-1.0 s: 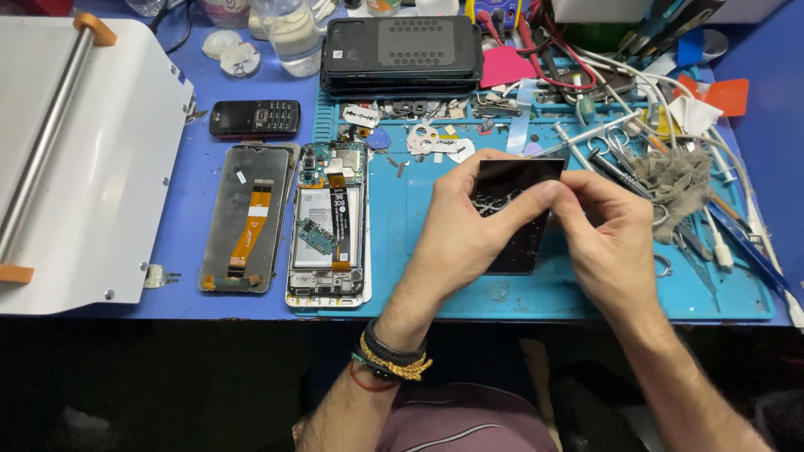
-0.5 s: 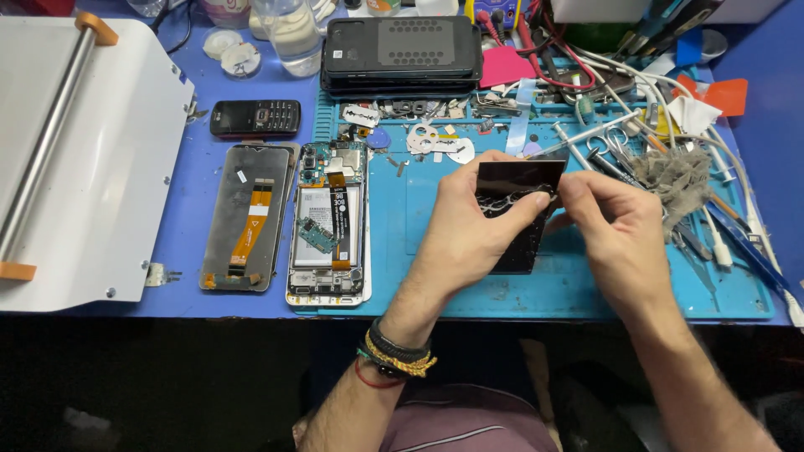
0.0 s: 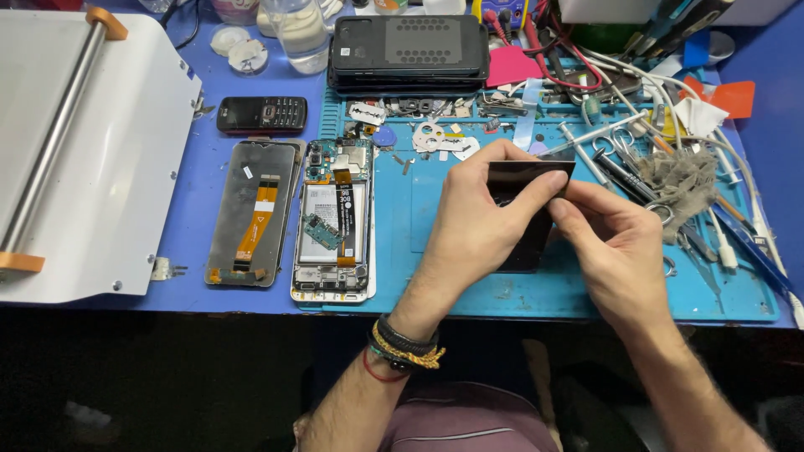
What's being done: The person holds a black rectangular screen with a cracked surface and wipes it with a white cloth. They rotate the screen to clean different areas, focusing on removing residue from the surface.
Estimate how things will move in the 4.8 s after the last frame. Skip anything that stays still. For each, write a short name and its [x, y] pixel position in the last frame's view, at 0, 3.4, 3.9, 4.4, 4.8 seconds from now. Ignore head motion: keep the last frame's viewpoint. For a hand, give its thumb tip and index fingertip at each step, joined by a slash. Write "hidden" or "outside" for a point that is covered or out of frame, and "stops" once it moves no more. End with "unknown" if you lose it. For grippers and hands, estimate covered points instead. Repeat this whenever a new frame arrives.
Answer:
left hand: [556, 183]/[542, 179] [544, 198]/[531, 184] stops

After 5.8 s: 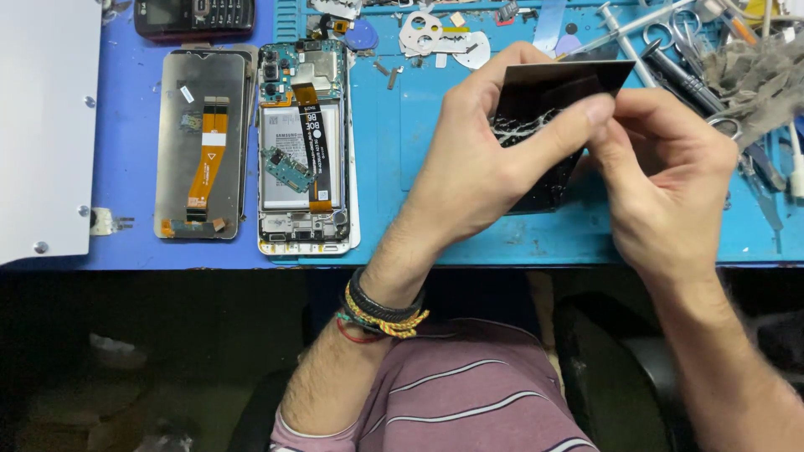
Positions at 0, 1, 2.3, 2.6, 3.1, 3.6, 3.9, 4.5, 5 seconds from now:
black rectangular phone screen: [555, 132] [550, 118] [542, 128] [549, 130] [550, 130] [546, 132] [545, 134] [546, 131] [536, 127]
left hand: [590, 116]/[574, 105] [588, 96]/[570, 75] [603, 77]/[584, 74] [582, 121]/[578, 80] [589, 91]/[579, 77] [594, 130]/[578, 83] [567, 110]/[560, 85] [570, 88]/[565, 77] [556, 145]/[552, 84]
right hand: [591, 131]/[591, 113] [593, 135]/[588, 94] [582, 146]/[575, 98] [614, 88]/[587, 110] [588, 157]/[582, 104] [585, 122]/[575, 123] [582, 157]/[575, 104] [583, 147]/[570, 104] [574, 94]/[578, 115]

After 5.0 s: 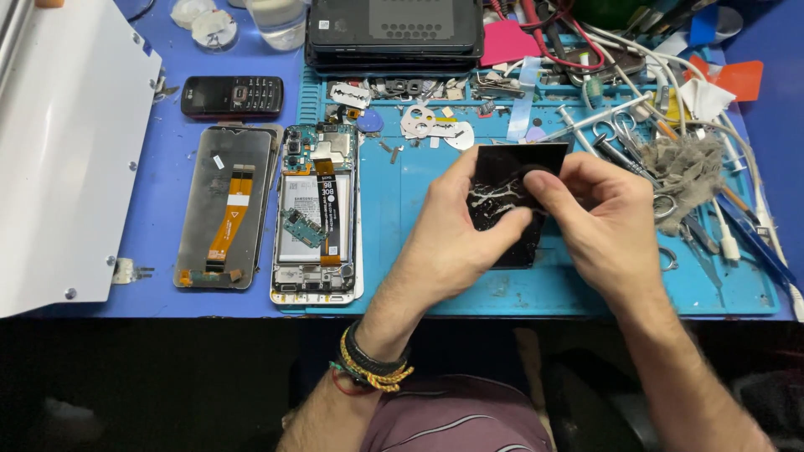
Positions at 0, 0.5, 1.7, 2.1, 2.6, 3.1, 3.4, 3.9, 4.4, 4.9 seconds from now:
left hand: [528, 219]/[522, 173] [524, 187]/[519, 173] [547, 210]/[531, 174] [524, 194]/[521, 174] [531, 191]/[523, 175] [512, 215]/[510, 167] [507, 178]/[493, 181] [507, 214]/[503, 187] [515, 205]/[501, 190] [516, 195]/[502, 191]
right hand: [540, 180]/[545, 196] [546, 217]/[536, 183] [538, 203]/[530, 187] [546, 207]/[532, 181] [527, 216]/[520, 182] [533, 185]/[517, 175] [528, 221]/[518, 183] [522, 187]/[523, 172] [522, 224]/[520, 175] [524, 212]/[524, 176]

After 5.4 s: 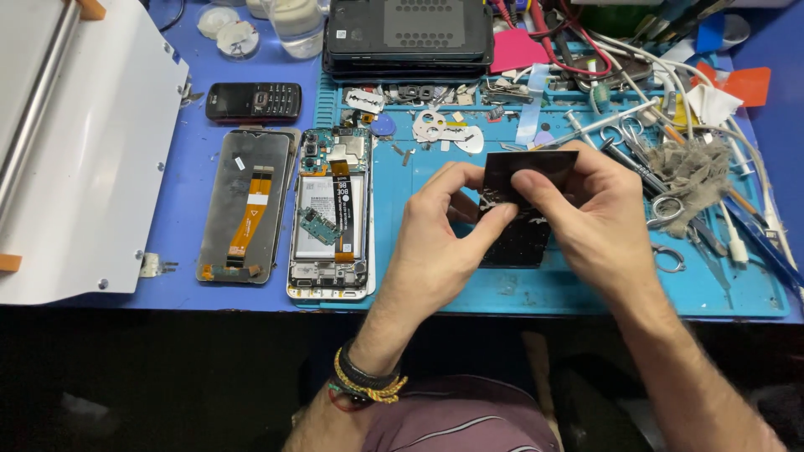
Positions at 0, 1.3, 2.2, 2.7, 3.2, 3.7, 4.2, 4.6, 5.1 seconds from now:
left hand: [507, 215]/[498, 189] [493, 195]/[492, 190] [495, 206]/[498, 190] [501, 192]/[496, 200] [505, 233]/[496, 186] [489, 204]/[489, 192] [500, 190]/[493, 199] [493, 213]/[491, 193] [497, 191]/[493, 205]
right hand: [526, 186]/[524, 171] [517, 221]/[516, 173] [522, 188]/[521, 178] [503, 221]/[511, 184] [506, 190]/[521, 168] [508, 218]/[512, 173] [503, 215]/[516, 170] [513, 202]/[522, 162] [505, 227]/[513, 182]

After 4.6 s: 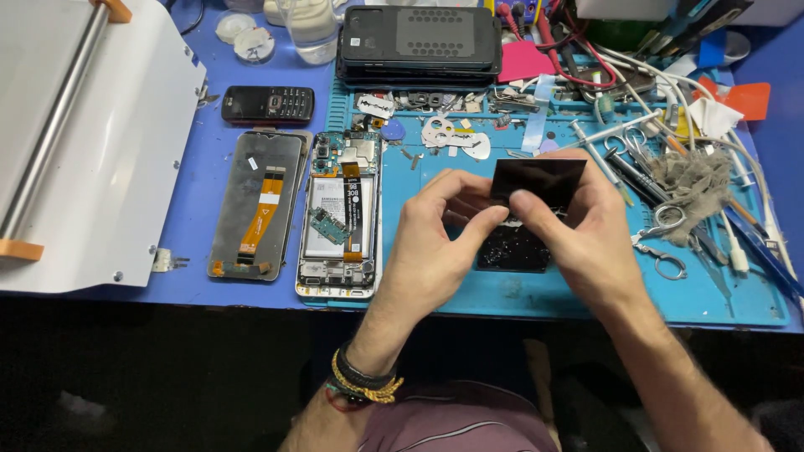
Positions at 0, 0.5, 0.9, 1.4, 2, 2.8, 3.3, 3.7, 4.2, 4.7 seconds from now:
left hand: [499, 215]/[497, 196] [504, 194]/[499, 207] [504, 234]/[504, 198] [498, 207]/[496, 202] [511, 194]/[501, 205] [521, 203]/[500, 208] [523, 229]/[523, 197] [534, 199]/[531, 186] [530, 234]/[529, 187] [535, 211]/[530, 178]
right hand: [519, 205]/[527, 167] [509, 230]/[518, 186] [517, 196]/[533, 178] [512, 233]/[517, 183] [516, 220]/[521, 184] [522, 222]/[520, 196] [542, 211]/[536, 192] [533, 229]/[527, 194] [544, 203]/[547, 202] [544, 238]/[541, 209]

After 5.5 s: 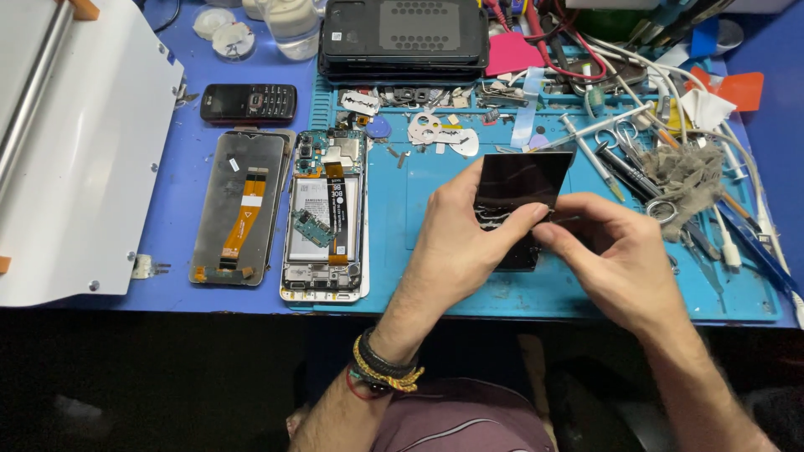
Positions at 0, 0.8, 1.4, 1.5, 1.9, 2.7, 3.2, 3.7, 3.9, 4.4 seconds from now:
left hand: [535, 214]/[526, 183] [535, 220]/[530, 188] [530, 214]/[526, 189] [531, 221]/[527, 190] [533, 215]/[517, 183] [524, 227]/[509, 201] [508, 227]/[506, 201] [499, 210]/[483, 226] [496, 222]/[484, 223] [487, 208]/[490, 210]
right hand: [545, 233]/[539, 209] [555, 231]/[547, 209] [549, 241]/[542, 209] [550, 238]/[544, 210] [546, 220]/[539, 209] [519, 220]/[522, 190] [529, 212]/[525, 183] [511, 236]/[511, 196] [519, 238]/[519, 189] [508, 230]/[511, 191]

